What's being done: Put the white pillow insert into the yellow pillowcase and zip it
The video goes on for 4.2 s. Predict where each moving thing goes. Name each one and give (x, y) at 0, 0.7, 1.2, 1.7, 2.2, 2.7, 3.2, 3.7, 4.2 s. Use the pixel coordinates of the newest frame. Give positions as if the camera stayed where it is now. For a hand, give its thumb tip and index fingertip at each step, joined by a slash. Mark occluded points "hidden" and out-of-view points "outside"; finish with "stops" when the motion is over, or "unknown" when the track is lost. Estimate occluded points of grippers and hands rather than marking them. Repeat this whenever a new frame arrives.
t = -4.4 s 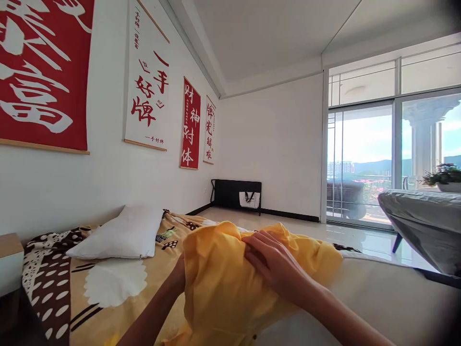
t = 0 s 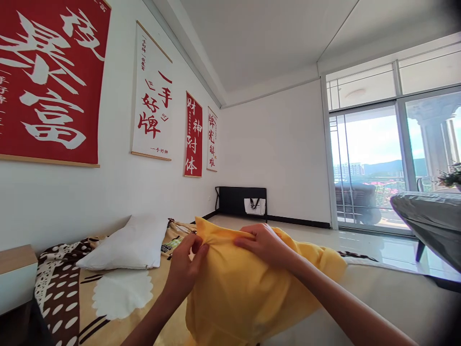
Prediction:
yellow pillowcase: (249, 281) (252, 284) (247, 281) (247, 286) (242, 283) (243, 283) (239, 282) (240, 283) (244, 283)
white pillow insert with dark stripe: (367, 306) (366, 305) (357, 300) (357, 305) (364, 299) (358, 294) (358, 292) (359, 294) (360, 296)
left hand: (205, 244)/(200, 254) (205, 241)/(202, 239) (195, 232)/(199, 231) (210, 246)/(213, 241) (199, 246)/(190, 249) (197, 243)/(191, 244) (192, 240)/(186, 241) (185, 231)/(194, 233) (200, 233)/(206, 228)
right hand: (235, 238)/(249, 249) (223, 236)/(230, 243) (219, 232)/(227, 243) (212, 234)/(224, 244) (224, 230)/(244, 239) (206, 235)/(218, 240) (201, 237)/(210, 247) (204, 234)/(210, 240) (204, 233)/(216, 242)

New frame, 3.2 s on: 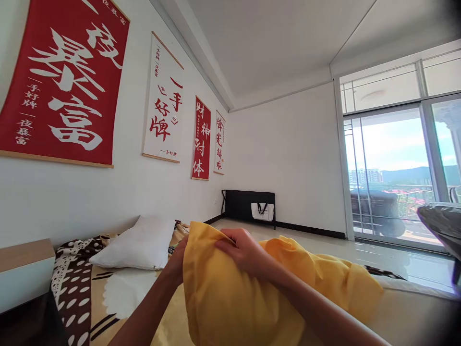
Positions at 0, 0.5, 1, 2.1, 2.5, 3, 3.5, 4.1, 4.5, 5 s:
yellow pillowcase: (256, 293) (257, 294) (262, 295) (261, 288) (258, 282) (259, 289) (255, 281) (257, 291) (259, 295) (256, 291)
white pillow insert with dark stripe: (400, 317) (402, 319) (404, 322) (397, 339) (382, 331) (382, 344) (384, 332) (392, 326) (390, 326) (400, 324)
left hand: (205, 245)/(198, 245) (199, 234)/(206, 237) (215, 237)/(219, 232) (222, 224)/(220, 232) (227, 223)/(220, 229) (236, 232)/(230, 232) (227, 225)/(222, 235) (196, 223)/(207, 226) (218, 250)/(217, 250) (212, 245)/(206, 242)
right hand: (215, 242)/(225, 253) (218, 239)/(224, 245) (218, 238)/(230, 248) (268, 229)/(282, 242) (273, 230)/(293, 243) (265, 226)/(286, 240) (279, 232)/(293, 248) (224, 236)/(233, 243) (223, 233)/(237, 240) (231, 230)/(246, 241)

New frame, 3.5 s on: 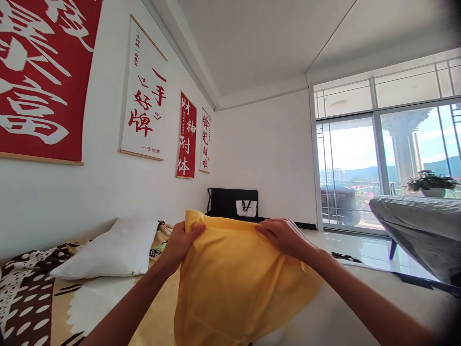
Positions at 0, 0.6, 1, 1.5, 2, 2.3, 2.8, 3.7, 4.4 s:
yellow pillowcase: (234, 277) (236, 287) (237, 291) (234, 287) (234, 295) (234, 296) (233, 293) (234, 288) (235, 283)
white pillow insert with dark stripe: (342, 309) (348, 304) (347, 304) (354, 301) (345, 307) (342, 304) (342, 300) (347, 308) (346, 308)
left hand: (207, 223)/(203, 234) (174, 223)/(187, 224) (197, 249)/(197, 249) (191, 244)/(185, 242) (192, 236)/(187, 243) (191, 237)/(185, 243) (198, 238)/(192, 236) (191, 242)/(188, 242) (197, 219)/(197, 227)
right hand: (258, 227)/(270, 241) (204, 234)/(213, 240) (203, 231)/(217, 237) (211, 228)/(226, 238) (209, 234)/(209, 236) (201, 238)/(198, 245) (202, 237)/(196, 240) (217, 229)/(212, 230) (255, 234)/(252, 241)

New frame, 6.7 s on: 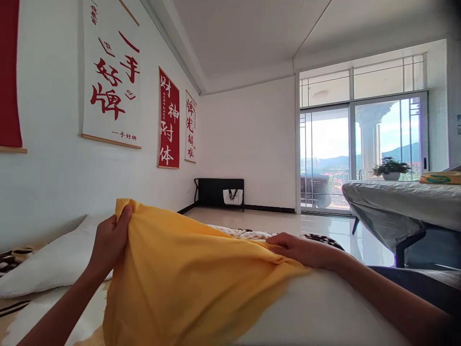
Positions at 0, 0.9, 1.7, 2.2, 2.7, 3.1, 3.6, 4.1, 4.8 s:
yellow pillowcase: (187, 274) (173, 283) (170, 298) (171, 313) (173, 315) (177, 319) (165, 320) (168, 307) (162, 294)
white pillow insert with dark stripe: (317, 309) (326, 338) (291, 308) (302, 323) (307, 310) (326, 329) (299, 339) (298, 339) (328, 338)
left hand: (133, 208)/(123, 231) (127, 207)/(121, 224) (236, 345)/(246, 308) outside (276, 335)/(269, 344) (264, 279)/(253, 303) (256, 315)/(244, 319) (244, 309)/(235, 333) (257, 254)/(258, 257)
right hand: (266, 250)/(275, 261) (287, 265)/(288, 266) outside/(252, 328) (302, 333)/(272, 307) (269, 324)/(265, 321) (276, 337)/(267, 328) outside (262, 281)/(264, 280) (272, 314)/(253, 293)

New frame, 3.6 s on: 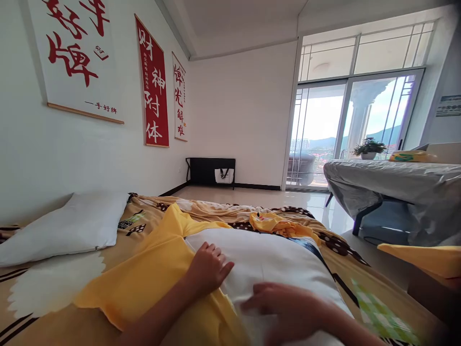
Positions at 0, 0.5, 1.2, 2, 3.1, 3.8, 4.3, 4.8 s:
yellow pillowcase: (155, 274) (158, 265) (151, 256) (148, 259) (165, 245) (139, 281) (197, 190) (219, 217)
white pillow insert with dark stripe: (263, 279) (264, 280) (284, 276) (270, 276) (258, 287) (272, 282) (321, 253) (348, 272)
left hand: (232, 266)/(223, 269) (223, 263)/(215, 279) (236, 221)/(238, 224) (241, 241)/(244, 237) unknown
right hand: (262, 329)/(243, 309) (241, 242)/(243, 242) (244, 264)/(231, 251) (248, 252)/(241, 250) (252, 242)/(249, 242) (240, 228)/(242, 230) (281, 180)/(281, 184) (301, 196)/(298, 201)

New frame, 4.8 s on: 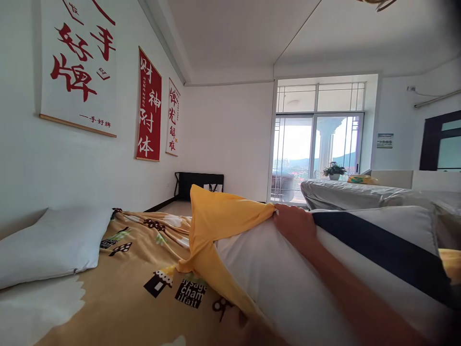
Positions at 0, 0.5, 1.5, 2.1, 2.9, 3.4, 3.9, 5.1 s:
yellow pillowcase: (212, 231) (226, 219) (224, 245) (226, 252) (230, 248) (226, 248) (230, 249) (237, 243)
white pillow insert with dark stripe: (317, 274) (318, 261) (311, 279) (307, 277) (307, 279) (296, 273) (312, 290) (270, 322)
left hand: (249, 316)/(251, 309) (255, 280)/(248, 291) (176, 230)/(184, 235) (178, 248)/(178, 255) (184, 251)/(185, 246) (179, 246)/(182, 245) (200, 259)/(194, 254) (239, 298)/(232, 284)
right hand: (280, 211)/(279, 215) (295, 206)/(295, 206) (300, 236)/(291, 221) (239, 210)/(250, 222) (252, 216)/(253, 222) (251, 219)/(259, 226) unknown

